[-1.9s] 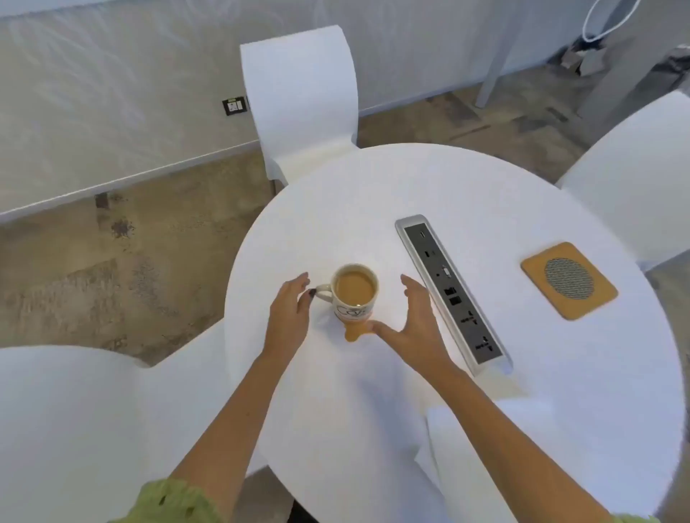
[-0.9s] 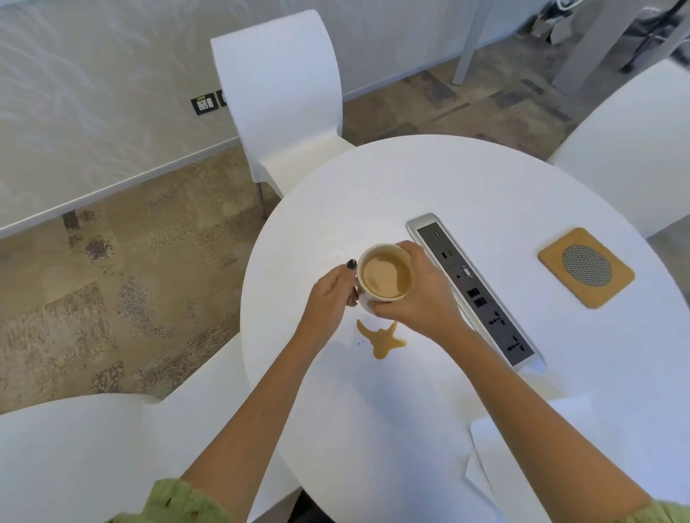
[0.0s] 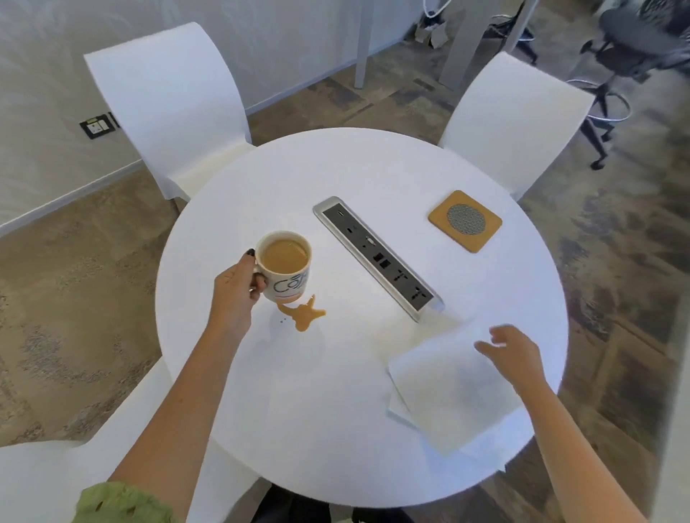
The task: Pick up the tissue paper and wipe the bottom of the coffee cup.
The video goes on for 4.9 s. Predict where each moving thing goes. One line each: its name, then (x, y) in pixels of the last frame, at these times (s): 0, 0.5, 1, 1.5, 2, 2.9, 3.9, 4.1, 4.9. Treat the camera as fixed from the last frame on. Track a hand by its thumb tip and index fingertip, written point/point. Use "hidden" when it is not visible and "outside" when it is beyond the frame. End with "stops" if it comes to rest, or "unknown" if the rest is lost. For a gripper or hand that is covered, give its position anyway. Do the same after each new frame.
white coffee mug with orange base: (285, 266) (283, 268) (292, 265) (298, 259) (291, 261) (279, 226) (291, 225) (290, 225) (284, 217)
white tissue paper: (451, 386) (446, 382) (447, 376) (428, 345) (414, 340) (371, 293) (297, 275) (294, 276) (333, 248)
left hand: (253, 255)/(257, 270) (247, 257)/(254, 269) (254, 253)/(261, 269) (260, 248)/(270, 259) (255, 251)/(265, 262) (239, 209)/(250, 223) (254, 207)/(259, 224) (255, 208)/(255, 232) (244, 198)/(235, 225)
right hand: (476, 348)/(489, 337) (466, 370)/(498, 344) (462, 329)/(460, 328) (441, 366)/(441, 369) (431, 339)/(433, 322) (382, 282)/(379, 284) (315, 239)/(281, 241) (317, 240)/(280, 240) (357, 224)/(334, 223)

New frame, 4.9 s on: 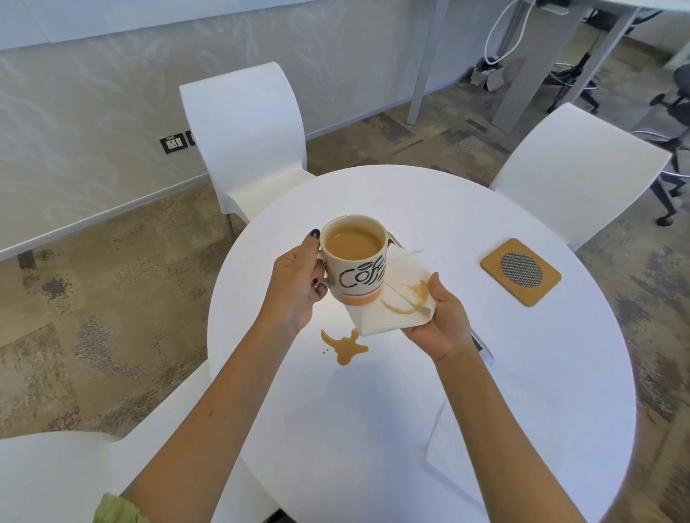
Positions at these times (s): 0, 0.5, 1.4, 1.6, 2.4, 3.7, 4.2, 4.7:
white coffee mug with orange base: (355, 259) (354, 258) (369, 262) (371, 265) (373, 250) (389, 263) (396, 278) (404, 286)
white tissue paper: (397, 293) (410, 285) (379, 315) (377, 318) (379, 312) (375, 315) (377, 328) (382, 340)
left hand: (317, 235)/(307, 261) (316, 232)/(311, 258) (331, 233)/(319, 262) (333, 234)/(319, 265) (336, 227)/(327, 266) (351, 226)/(336, 259) (359, 235)/(343, 272) (366, 239)/(350, 277)
right hand: (423, 272)/(396, 266) (428, 297)/(427, 260) (381, 302)/(372, 291) (368, 293)/(361, 282) (380, 319)/(376, 290) (362, 299)/(350, 283) (379, 322)/(369, 293) (378, 335)/(360, 310)

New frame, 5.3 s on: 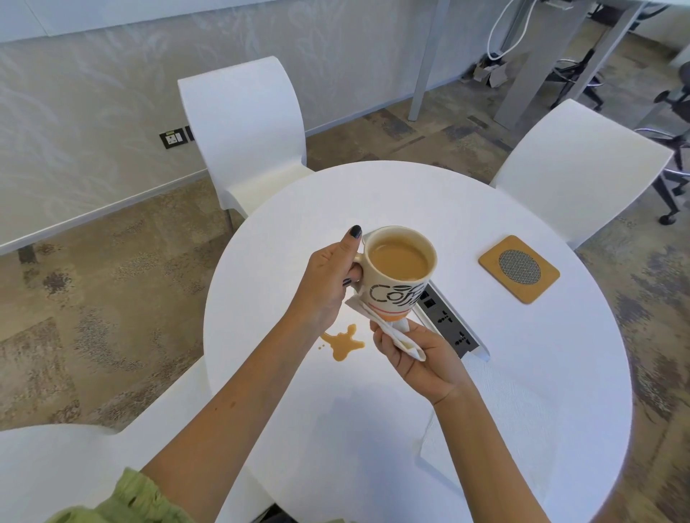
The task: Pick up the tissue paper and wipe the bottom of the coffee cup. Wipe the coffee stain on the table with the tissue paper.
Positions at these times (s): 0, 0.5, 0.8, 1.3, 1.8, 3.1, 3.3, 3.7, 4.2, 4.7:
white coffee mug with orange base: (396, 272) (391, 267) (393, 268) (391, 270) (380, 270) (342, 252) stops
white tissue paper: (392, 332) (412, 329) (415, 322) (371, 327) (407, 321) (385, 233) (382, 231) (378, 227) (377, 263) (367, 316)
left hand: (356, 232)/(336, 266) (347, 229)/(326, 258) (350, 228)/(333, 259) (351, 226)/(334, 261) (338, 233)/(317, 266) (321, 250)/(313, 247) (323, 247)/(313, 243) (319, 246)/(310, 243) (293, 243)/(294, 243) (261, 348)/(258, 330)
right hand: (391, 339)/(370, 317) (414, 332)/(398, 303) (409, 297)/(401, 275) (367, 310)/(350, 292) (415, 330)/(391, 307) (379, 246)/(367, 245) (377, 244)/(366, 241) (373, 240)/(364, 238) (389, 274)/(402, 275) (383, 341)/(380, 313)

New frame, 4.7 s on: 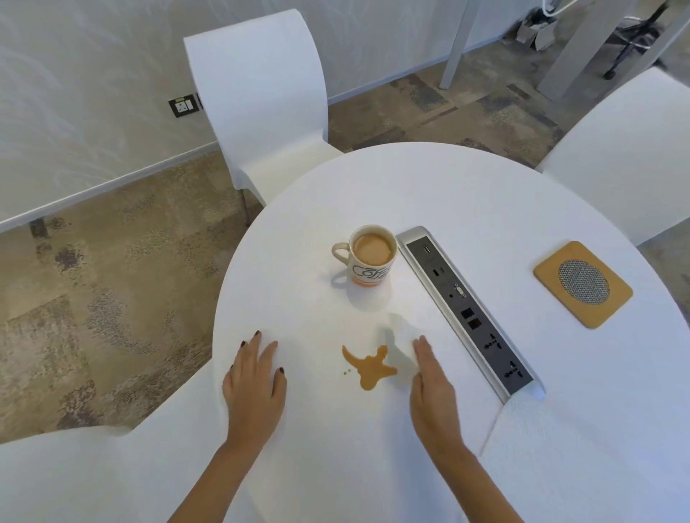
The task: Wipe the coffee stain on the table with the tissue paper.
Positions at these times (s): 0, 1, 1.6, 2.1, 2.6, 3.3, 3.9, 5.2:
white tissue paper: (403, 341) (360, 348) (368, 351) (373, 359) (367, 368) (373, 363) (364, 376) (432, 372)
left hand: (278, 371)/(275, 348) (277, 385)/(279, 360) stops
right hand: (423, 374)/(419, 339) (356, 371)/(369, 349) (371, 386)/(363, 346) (408, 379)/(394, 377) (396, 388)/(365, 387) (367, 398)/(374, 362) (384, 396)/(369, 386) (427, 398)/(427, 386)

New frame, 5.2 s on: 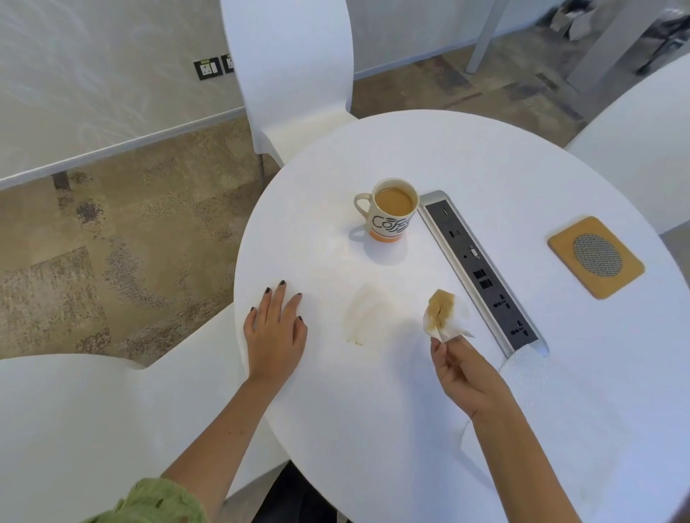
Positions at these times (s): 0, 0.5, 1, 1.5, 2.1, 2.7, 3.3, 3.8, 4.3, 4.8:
white tissue paper: (443, 315) (452, 320) (449, 355) (397, 347) (387, 359) (354, 355) (309, 309) (302, 292) stops
white tissue paper: (555, 426) (555, 426) (555, 426) (538, 444) (506, 429) (456, 420) (443, 332) (404, 305) (401, 342) (401, 300)
left hand: (294, 321)/(298, 302) (429, 361)/(429, 336) (424, 371)/(432, 380) (378, 362)/(381, 382) (374, 375)/(376, 387) (342, 373)/(345, 375) (299, 322)/(302, 330) (294, 309)/(296, 312) (291, 308)/(294, 311) (288, 310)/(293, 309)
right hand: (437, 338)/(438, 327) (435, 345)/(431, 330) (485, 402)/(481, 383) (564, 420)/(601, 394) (580, 444)/(554, 417) (481, 436)/(480, 412) (451, 339)/(440, 314) (368, 302)/(363, 277) (381, 368)/(357, 354) (373, 304)/(359, 288)

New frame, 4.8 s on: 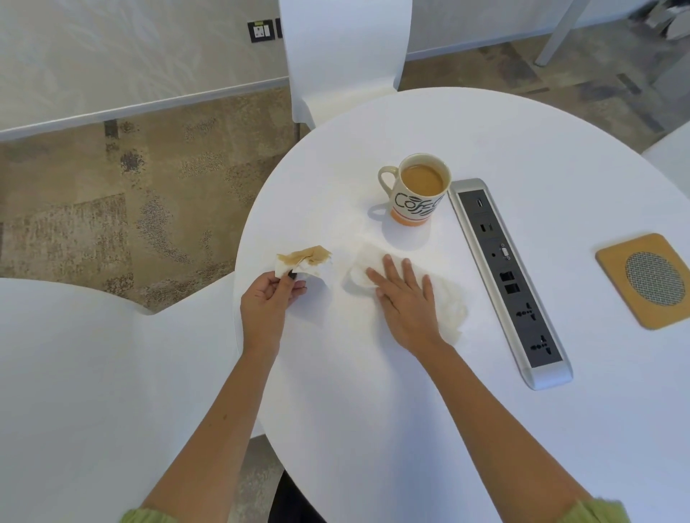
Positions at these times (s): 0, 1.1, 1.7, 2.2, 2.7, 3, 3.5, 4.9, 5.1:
white tissue paper: (412, 289) (433, 314) (412, 325) (454, 278) (421, 282) (368, 325) (438, 273) (396, 285) (476, 272)
right hand: (381, 288)/(369, 268) (463, 304)/(456, 267) (454, 320)/(433, 314) (468, 297)/(469, 269) (381, 284)/(390, 255) (339, 361)/(335, 327) (406, 275)/(416, 252) (368, 299)/(358, 275) (441, 274)/(442, 250)

